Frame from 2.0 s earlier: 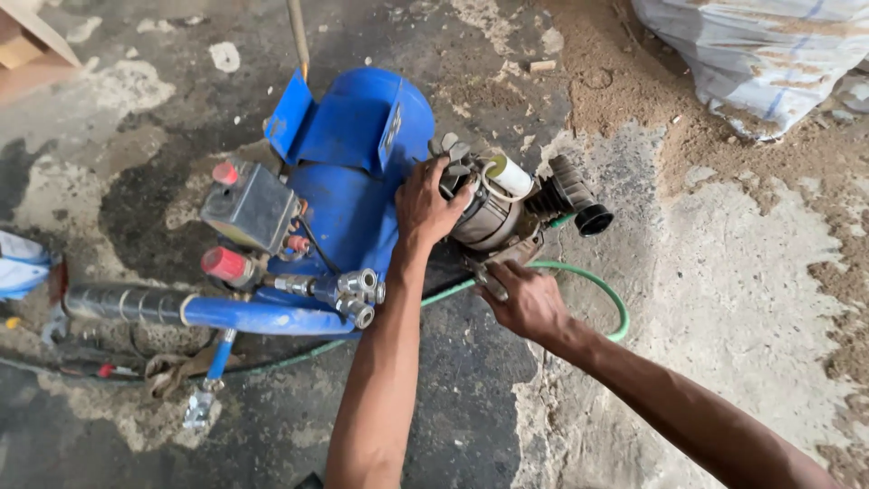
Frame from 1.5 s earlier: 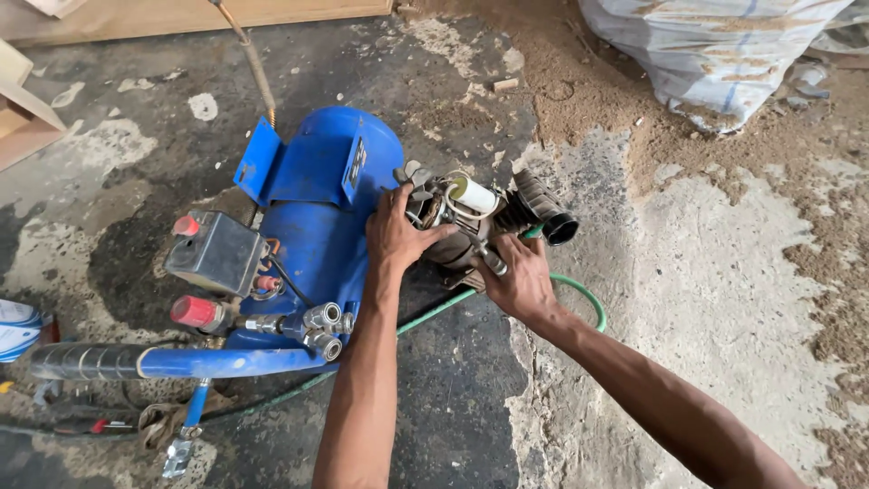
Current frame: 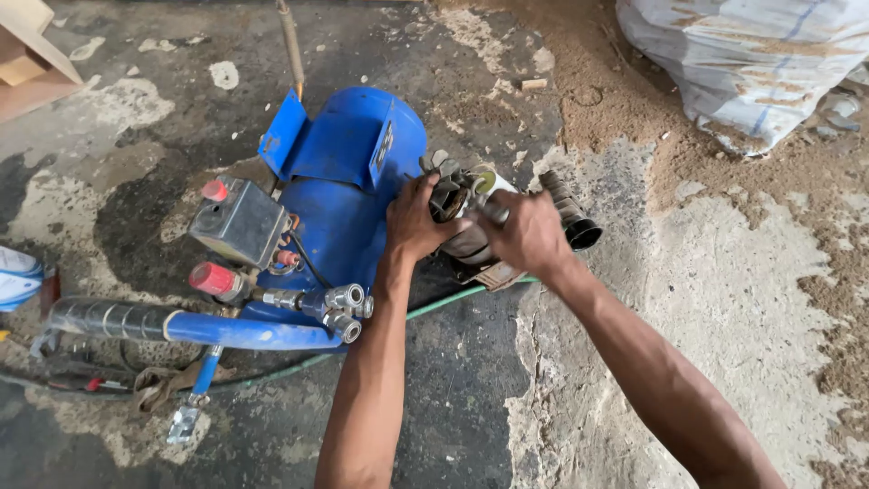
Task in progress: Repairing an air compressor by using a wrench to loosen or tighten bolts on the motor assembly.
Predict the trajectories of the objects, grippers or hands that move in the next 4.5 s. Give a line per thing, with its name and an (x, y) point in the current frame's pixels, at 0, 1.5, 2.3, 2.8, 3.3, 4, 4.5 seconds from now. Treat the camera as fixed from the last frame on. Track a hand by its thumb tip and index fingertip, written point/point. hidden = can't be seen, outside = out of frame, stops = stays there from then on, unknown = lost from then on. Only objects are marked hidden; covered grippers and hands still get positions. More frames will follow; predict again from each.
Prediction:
metal air blow gun: (493, 211) (524, 229) (529, 243) (529, 244) (514, 233) (535, 235) (510, 236)
green air hose: (443, 302) (457, 304) (463, 320) (479, 360) (481, 366) (479, 369) (493, 367)
right hand: (473, 221)/(492, 220) (503, 243)/(516, 240) (510, 259)/(532, 256) (506, 256)/(531, 262) (499, 249)/(525, 257) (510, 249)/(531, 248) (508, 246)/(528, 237)

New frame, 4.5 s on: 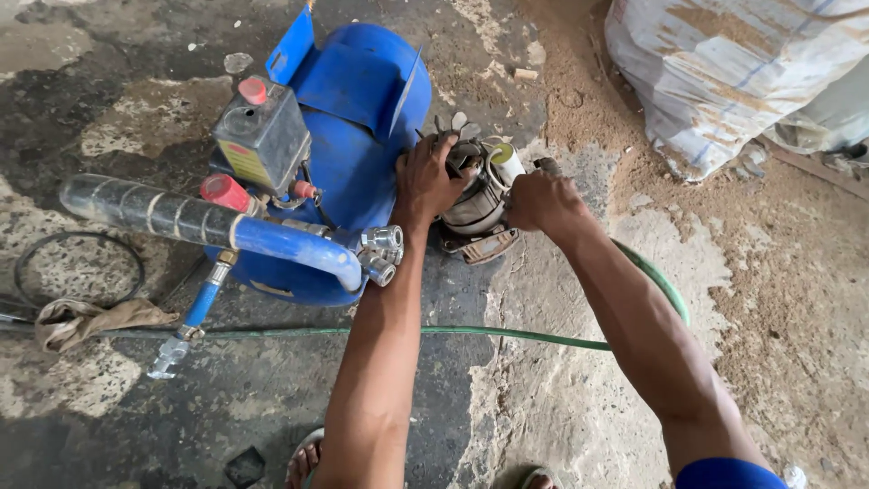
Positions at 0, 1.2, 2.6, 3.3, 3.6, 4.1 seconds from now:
metal air blow gun: (516, 206) (554, 223) (528, 235) (513, 268) (500, 275) (488, 276)
green air hose: (482, 330) (489, 331) (471, 332) (462, 332) stops
right hand: (514, 216)/(533, 209) (538, 231)/(553, 226) (520, 245)/(534, 243) (510, 271)/(522, 266) (502, 290)/(505, 270) (486, 283)/(489, 267)

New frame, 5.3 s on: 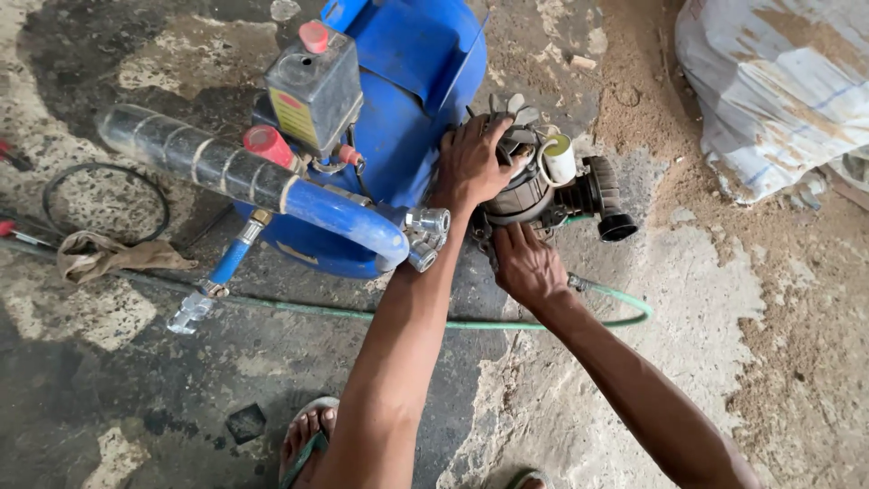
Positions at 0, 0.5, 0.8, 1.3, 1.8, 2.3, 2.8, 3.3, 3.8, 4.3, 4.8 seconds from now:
metal air blow gun: (493, 255) (481, 267) (490, 263) (488, 246) (486, 250) (477, 242) (482, 245) (483, 279) (504, 256) stops
green air hose: (475, 325) (473, 323) (476, 320) (479, 322) (482, 322) (482, 318) (478, 319) (530, 329) (534, 326) (537, 311) (544, 337)
left hand: (522, 157)/(512, 118) (521, 157)/(511, 119) (522, 156)/(511, 115) (526, 152)/(519, 113) (523, 152)/(515, 113) (527, 150)/(517, 109) (526, 153)/(519, 115) (547, 166)/(537, 122) (555, 173)/(541, 128) (567, 174)/(554, 130) (571, 162)/(559, 120)
right hand: (507, 251)/(504, 235) (496, 270)/(496, 261) (495, 271)/(498, 256) (481, 250)/(492, 239) (493, 258)/(498, 241) (482, 247)/(490, 229) (481, 251)/(494, 235) (473, 264)/(475, 271) (496, 238)/(491, 257) (494, 243)/(497, 253) (484, 255)/(502, 254)

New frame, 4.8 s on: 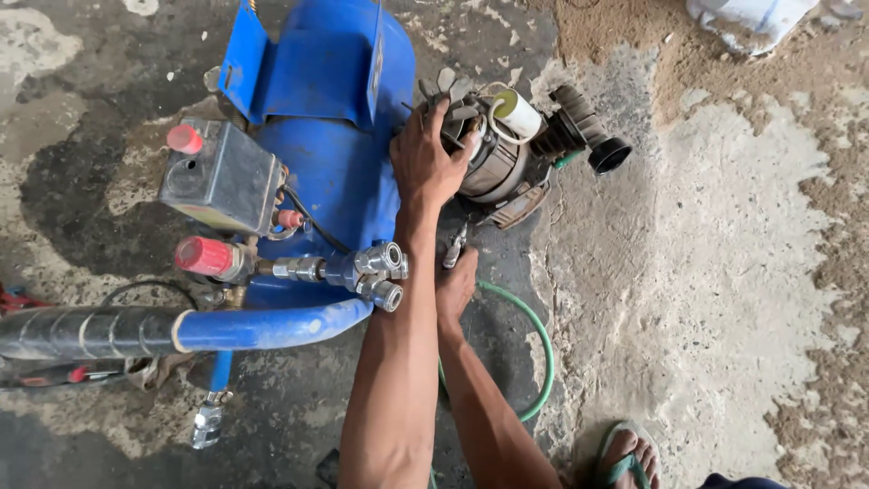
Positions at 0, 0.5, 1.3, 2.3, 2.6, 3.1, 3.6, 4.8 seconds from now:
metal air blow gun: (454, 251) (467, 250) (493, 250) (446, 285) (448, 296) (459, 293) (492, 277) (528, 255)
green air hose: (528, 312) (538, 275) (449, 260) (502, 270) (505, 281) (494, 284) (458, 269) (479, 267)
left hand: (476, 136)/(446, 100) (465, 134)/(435, 100) (426, 262)/(422, 250) (412, 252)/(419, 241) (437, 250)/(429, 240) (437, 258)/(434, 258) (431, 257)/(433, 260) (461, 222)/(455, 216)
right hand: (439, 256)/(458, 247) (446, 246)/(455, 263) (470, 246)/(466, 265) (424, 282)/(440, 284) (425, 290)/(441, 289) (432, 292)/(444, 294) (471, 273)/(479, 277) (515, 248)/(504, 264)

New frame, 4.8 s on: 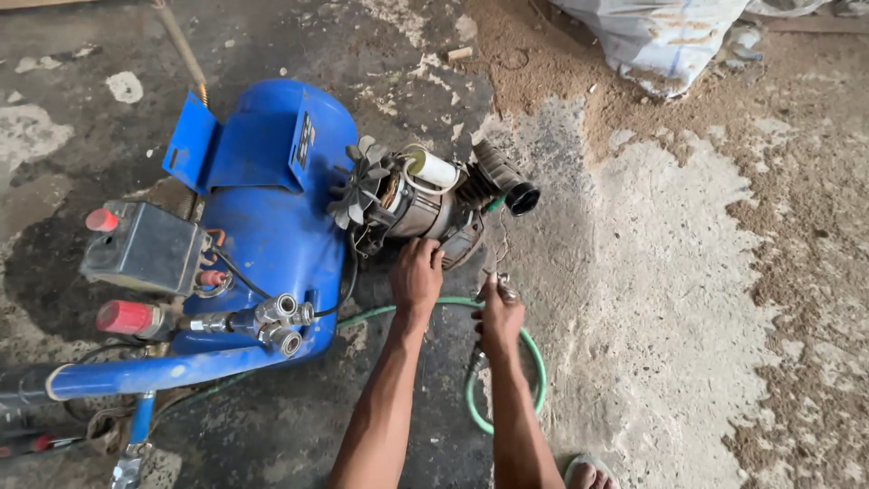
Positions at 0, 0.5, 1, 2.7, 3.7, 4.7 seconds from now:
metal air blow gun: (505, 289) (470, 287) (404, 279) (373, 291) (396, 291) (398, 302)
green air hose: (458, 300) (436, 279) (487, 315) (462, 354) (484, 330) (472, 323)
left hand: (441, 256)/(435, 250) (429, 257)/(426, 254) (378, 246)/(376, 242) (387, 282)/(398, 292) (350, 254)/(331, 238) (340, 229)/(326, 243)
right hand: (492, 282)/(482, 298) (442, 288)/(450, 301) (377, 285)/(398, 279) (348, 301)/(370, 294) (373, 305)/(391, 294) (372, 313)/(395, 299)

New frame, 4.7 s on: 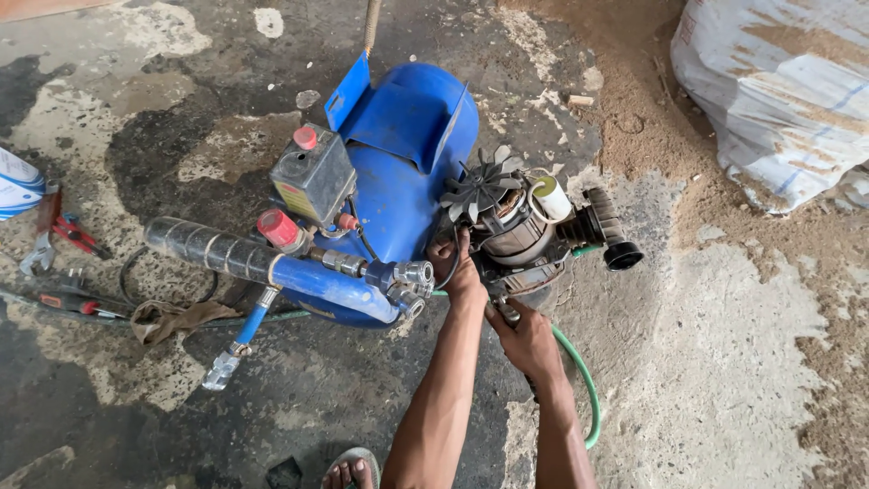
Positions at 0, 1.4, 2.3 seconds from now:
metal air blow gun: (506, 311) (506, 323) (543, 301)
green air hose: (573, 353) (550, 324) (503, 310)
left hand: (465, 231)/(446, 240) (475, 225)/(461, 230) (487, 245)/(476, 246)
right hand: (485, 312)/(501, 308) (488, 327)/(494, 322) (523, 298)/(526, 315)

